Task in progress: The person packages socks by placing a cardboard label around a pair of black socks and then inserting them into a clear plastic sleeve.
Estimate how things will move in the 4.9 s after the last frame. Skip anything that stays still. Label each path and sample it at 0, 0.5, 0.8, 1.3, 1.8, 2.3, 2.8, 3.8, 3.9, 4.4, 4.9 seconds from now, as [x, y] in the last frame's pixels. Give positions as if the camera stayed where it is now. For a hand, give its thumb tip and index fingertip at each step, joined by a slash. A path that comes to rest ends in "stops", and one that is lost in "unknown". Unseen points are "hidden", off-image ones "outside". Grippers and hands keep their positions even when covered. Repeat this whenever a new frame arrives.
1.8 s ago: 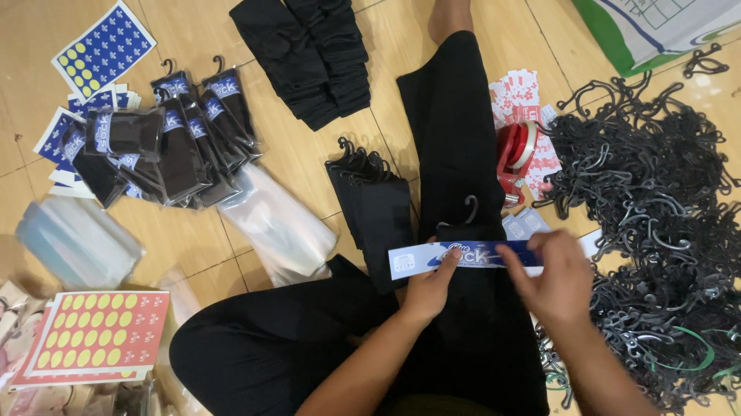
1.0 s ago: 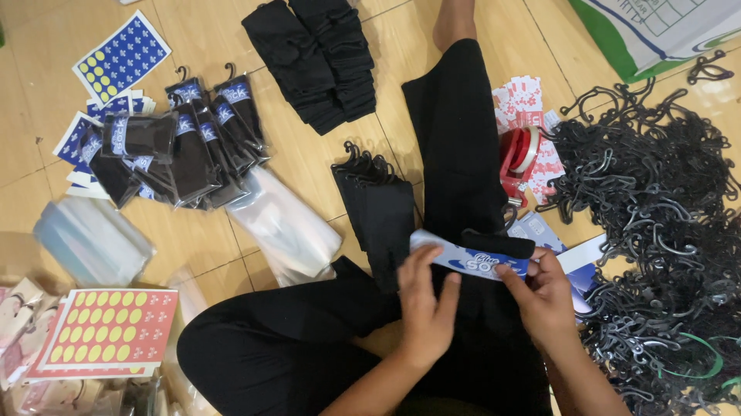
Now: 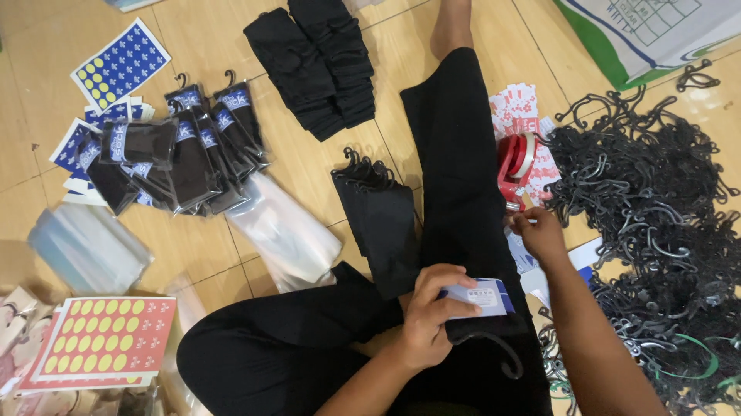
pair of black socks with hook: [477, 289] [469, 301] [488, 292] [494, 268] [480, 287] [446, 305] [434, 303] [430, 303] [429, 299] [425, 289] [453, 291]
blue cardboard sock label: [478, 298] [465, 299] [472, 292] [487, 236] [467, 262] [425, 281] [432, 271] [428, 279] [419, 274] [389, 244] [407, 243]
clear plastic sleeve: hidden hidden hidden [289, 236] [283, 247] [368, 236] [396, 197] [412, 229] [401, 240] [385, 232] [440, 265]
left hand: [478, 317]/[476, 313] [467, 314]/[470, 312] [420, 298]/[416, 263] [264, 252]/[262, 257] [264, 244]/[252, 236] [334, 241]/[323, 231] [400, 247]/[394, 224] [420, 267]/[401, 247] [415, 264]/[395, 240] [403, 261]/[396, 240] [379, 254]/[400, 244]
right hand: [520, 221]/[519, 225] [495, 293]/[467, 249] [517, 298]/[509, 284] [500, 239]/[501, 236] [483, 266]/[486, 220] [439, 290]/[438, 248] [437, 280]/[460, 227] [435, 299]/[452, 243] [431, 305]/[447, 251] [473, 295]/[444, 250] [476, 316]/[475, 303]

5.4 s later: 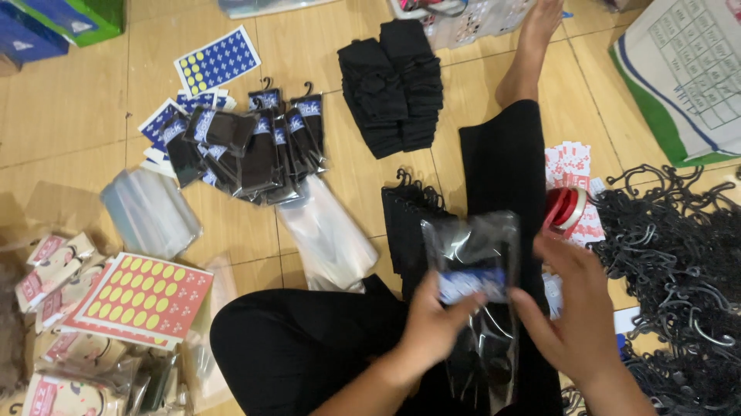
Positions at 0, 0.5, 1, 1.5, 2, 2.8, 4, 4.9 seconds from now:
pair of black socks with hook: [478, 324] [489, 328] [458, 308] [513, 348] [515, 351] [505, 331] [337, 125] [337, 125]
blue cardboard sock label: [472, 285] [490, 311] [460, 344] [510, 385] [530, 384] [526, 356] [320, 110] [320, 110]
clear plastic sleeve: [475, 306] [495, 308] [457, 294] [513, 346] [514, 345] [501, 326] [337, 125] [337, 125]
pair of black socks with hook: hidden hidden hidden hidden [439, 253] [439, 253] [440, 276] [500, 314]
blue cardboard sock label: [625, 320] [625, 320] [625, 320] [625, 320] [625, 320] [625, 320] [625, 320] [592, 340]
left hand: [475, 296]/[469, 270] [491, 320]/[490, 297] [457, 285]/[460, 275] [483, 304]/[503, 297] [481, 323]/[504, 317] [473, 316]/[493, 277] [435, 262]/[420, 228] [502, 302]/[498, 282]
right hand: [515, 301]/[531, 261] [543, 261]/[525, 256] [479, 404]/[484, 390] [555, 306]/[534, 299] [545, 288]/[533, 288] [509, 295]/[502, 258] [462, 257]/[463, 243] [612, 348]/[611, 319]

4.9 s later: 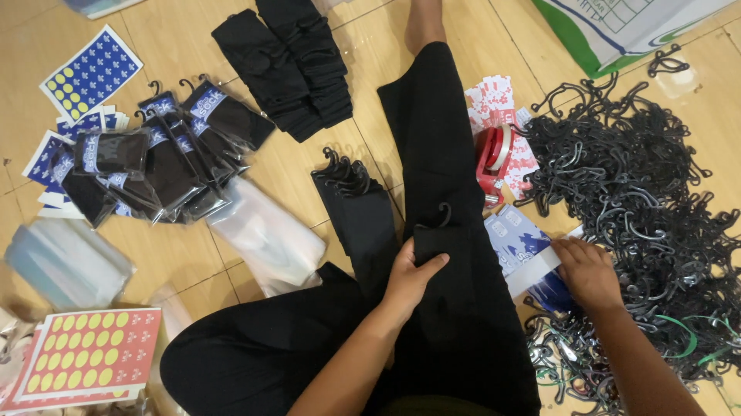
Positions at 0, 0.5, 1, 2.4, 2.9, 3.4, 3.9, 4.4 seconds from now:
blue cardboard sock label: [538, 268] [512, 229] [530, 245] [527, 260] [502, 237] [449, 261] stops
left hand: [443, 260]/[438, 239] [448, 265]/[440, 239] [446, 262]/[437, 237] [454, 269]/[442, 241] [448, 276]/[440, 246] [433, 260]/[431, 251] [426, 264]/[430, 248] [423, 275]/[411, 247]
right hand: [560, 267]/[556, 241] [536, 248]/[533, 241] [530, 271]/[526, 258] [533, 259]/[542, 251] [522, 246]/[524, 234] [458, 257]/[483, 231] [457, 268]/[459, 254] [469, 267]/[472, 252]

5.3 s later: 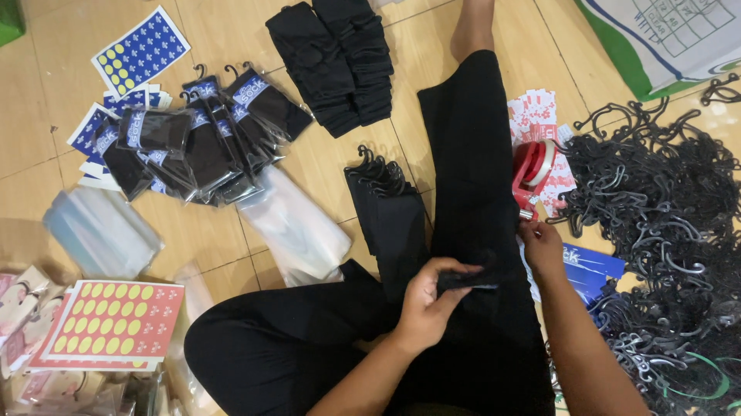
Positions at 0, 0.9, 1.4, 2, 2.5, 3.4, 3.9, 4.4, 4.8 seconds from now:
pair of black socks with hook: [465, 281] [549, 251] [499, 267] [450, 332] [452, 327] [441, 315] [438, 305] [448, 295] [476, 291]
blue cardboard sock label: [477, 287] [540, 243] [495, 235] [433, 315] [435, 309] [430, 282] [431, 273] [419, 252] [423, 257]
clear plastic sleeve: hidden hidden [286, 231] [343, 241] [362, 240] [401, 222] [420, 241] [406, 229] [439, 254]
left hand: [466, 291]/[462, 271] [325, 235]/[327, 231] [264, 245]/[252, 249] [300, 229]/[302, 227] [321, 231]/[315, 227] [411, 253]/[396, 226] [425, 269]/[405, 236] [409, 268]/[415, 256] [385, 263]/[403, 256]
right hand: [526, 226]/[521, 233] [550, 250]/[543, 252] [507, 243]/[506, 234] [453, 315]/[439, 270] [461, 311]/[443, 271] [443, 289]/[467, 238] [443, 303]/[453, 255] [460, 280]/[455, 261] [465, 308]/[461, 293]

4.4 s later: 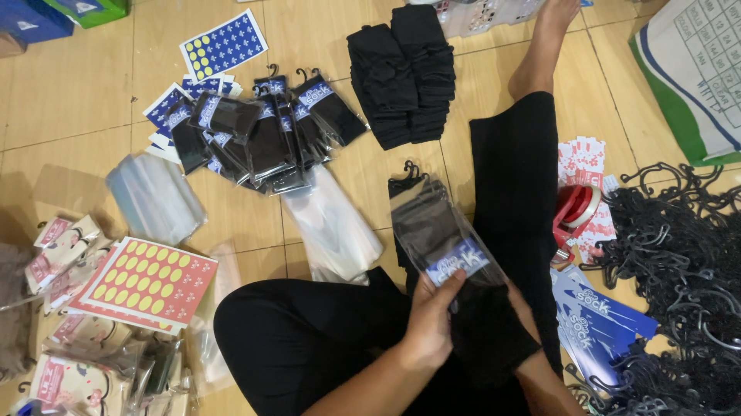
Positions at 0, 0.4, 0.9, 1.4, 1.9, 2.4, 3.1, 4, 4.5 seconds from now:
pair of black socks with hook: [480, 310] [507, 314] [506, 311] [510, 300] [474, 300] [484, 307] [485, 308] [588, 250] [506, 319]
blue cardboard sock label: [457, 263] [458, 272] [460, 266] [468, 258] [460, 246] [473, 286] [483, 291] [575, 254] [503, 367]
clear plastic sleeve: [446, 240] [472, 273] [474, 275] [486, 273] [470, 294] [483, 296] [485, 296] [576, 250] [508, 307]
left hand: [450, 273]/[456, 264] [427, 265]/[444, 262] [440, 264]/[454, 259] [450, 254]/[470, 244] [463, 272]/[464, 248] [487, 295]/[487, 272] [491, 297]/[495, 277] [452, 303]/[456, 300] [504, 313]/[506, 294]
right hand: [492, 300]/[490, 281] [488, 333]/[486, 317] [503, 350]/[498, 330] [516, 336]/[507, 314] [539, 341]/[518, 325] [504, 289]/[483, 250] [511, 270]/[509, 270] [700, 242]/[710, 236] [546, 288]/[542, 266]

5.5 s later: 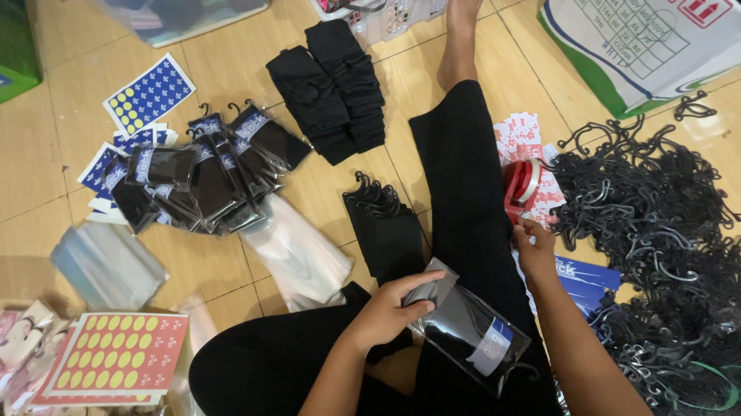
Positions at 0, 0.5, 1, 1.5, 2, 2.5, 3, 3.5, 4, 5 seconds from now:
pair of black socks with hook: [469, 329] [468, 312] [278, 238] [268, 162] stops
blue cardboard sock label: [491, 347] [493, 323] [357, 220] [255, 143] stops
clear plastic sleeve: [465, 325] [464, 307] [278, 238] [268, 162] stops
pair of black socks with hook: [394, 246] [394, 246] [394, 246] [407, 263] [474, 293] [481, 296] [482, 301] [481, 306] [475, 308] [488, 316]
blue cardboard sock label: hidden hidden hidden hidden [561, 288] [557, 289] [565, 300] [482, 286] [486, 285] [487, 298]
left hand: [429, 308]/[443, 275] [429, 304]/[436, 262] [263, 270]/[234, 220] [415, 280]/[401, 241] [475, 268]/[472, 268] [484, 291]/[474, 270] [487, 295]/[477, 272] [484, 311]/[469, 277] [488, 290]/[462, 277] [469, 302]/[461, 278]
right hand: [522, 226]/[521, 224] [506, 248]/[496, 242] [420, 232]/[414, 213] [428, 269]/[427, 249] [552, 320]/[550, 320] [567, 302]/[582, 304] [586, 308]/[582, 300] [506, 286]/[504, 266] [502, 290]/[529, 280] [501, 306]/[504, 290]

